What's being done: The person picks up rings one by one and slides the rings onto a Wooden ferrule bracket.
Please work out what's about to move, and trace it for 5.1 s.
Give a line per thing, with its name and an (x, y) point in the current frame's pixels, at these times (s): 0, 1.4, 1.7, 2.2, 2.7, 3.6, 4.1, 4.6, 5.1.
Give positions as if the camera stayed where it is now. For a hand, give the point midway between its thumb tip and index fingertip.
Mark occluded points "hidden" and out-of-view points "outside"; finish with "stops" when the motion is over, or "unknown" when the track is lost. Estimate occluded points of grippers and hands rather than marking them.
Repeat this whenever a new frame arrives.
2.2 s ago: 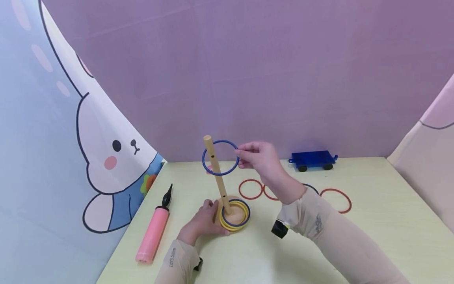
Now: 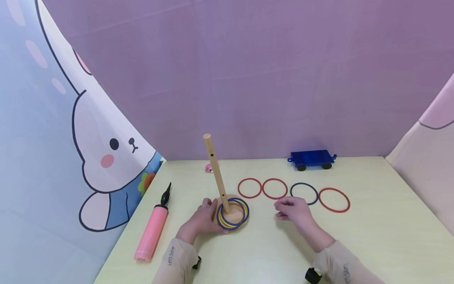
red plastic ring: (334, 200) (333, 200) (333, 200) (333, 200) (336, 205) (330, 208) (316, 205) (304, 202) (293, 200)
right hand: (275, 205) (344, 201) (348, 201) (348, 204) (351, 209) (345, 208) (330, 202) (317, 197) (306, 193)

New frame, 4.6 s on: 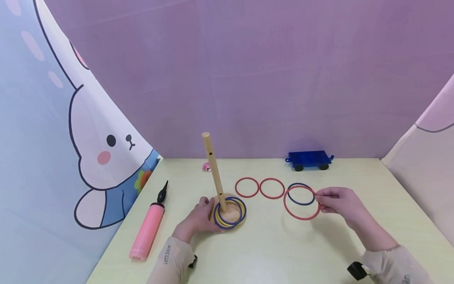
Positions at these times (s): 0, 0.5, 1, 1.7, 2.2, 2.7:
red plastic ring: (302, 203) (291, 200) (278, 194) (259, 185) (244, 176) (231, 155)
right hand: (314, 197) (304, 193) (292, 187) (273, 177) (258, 167) (247, 150)

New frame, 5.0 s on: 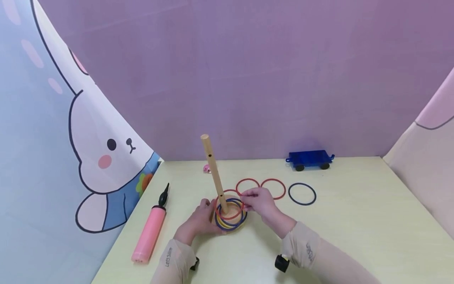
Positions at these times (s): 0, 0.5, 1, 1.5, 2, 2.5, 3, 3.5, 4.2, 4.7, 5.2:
blue plastic ring: (302, 194) (302, 194) (302, 194) (302, 194) (302, 193) (302, 194) (302, 194) (304, 201) (301, 205) (295, 202) (284, 196)
right hand: (239, 198) (255, 200) (275, 200) (295, 200) (312, 199) (315, 198) (314, 200) (318, 204) (314, 205) (307, 201) (296, 194)

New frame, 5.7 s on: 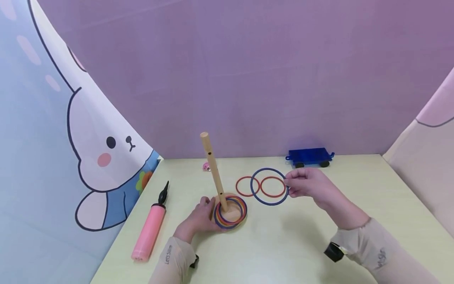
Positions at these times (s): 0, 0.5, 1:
blue plastic ring: (270, 186) (253, 181) (240, 168)
right hand: (284, 183) (268, 176) (257, 162)

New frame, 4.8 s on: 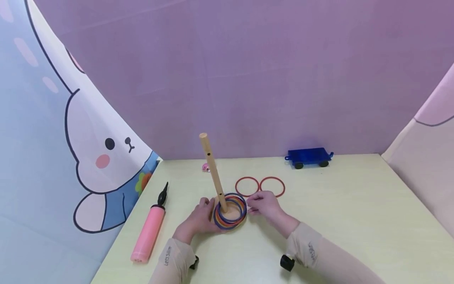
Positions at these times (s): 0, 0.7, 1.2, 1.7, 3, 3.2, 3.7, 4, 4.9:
red plastic ring: (272, 187) (272, 187) (272, 187) (273, 189) (286, 214) (288, 215) (290, 217) (282, 212) (267, 195)
right hand: (247, 202) (274, 192) (279, 192) (282, 194) (296, 210) (298, 211) (299, 211) (293, 207) (280, 188)

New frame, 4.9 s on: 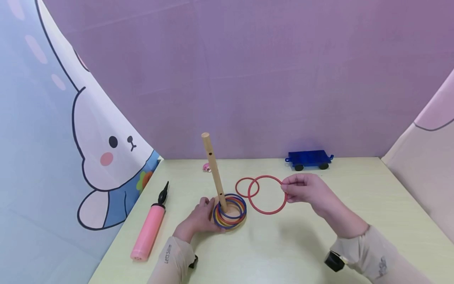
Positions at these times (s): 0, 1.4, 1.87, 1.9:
red plastic ring: (267, 195) (231, 160) (219, 148) (219, 147)
right hand: (281, 188) (248, 154) (237, 143) (236, 142)

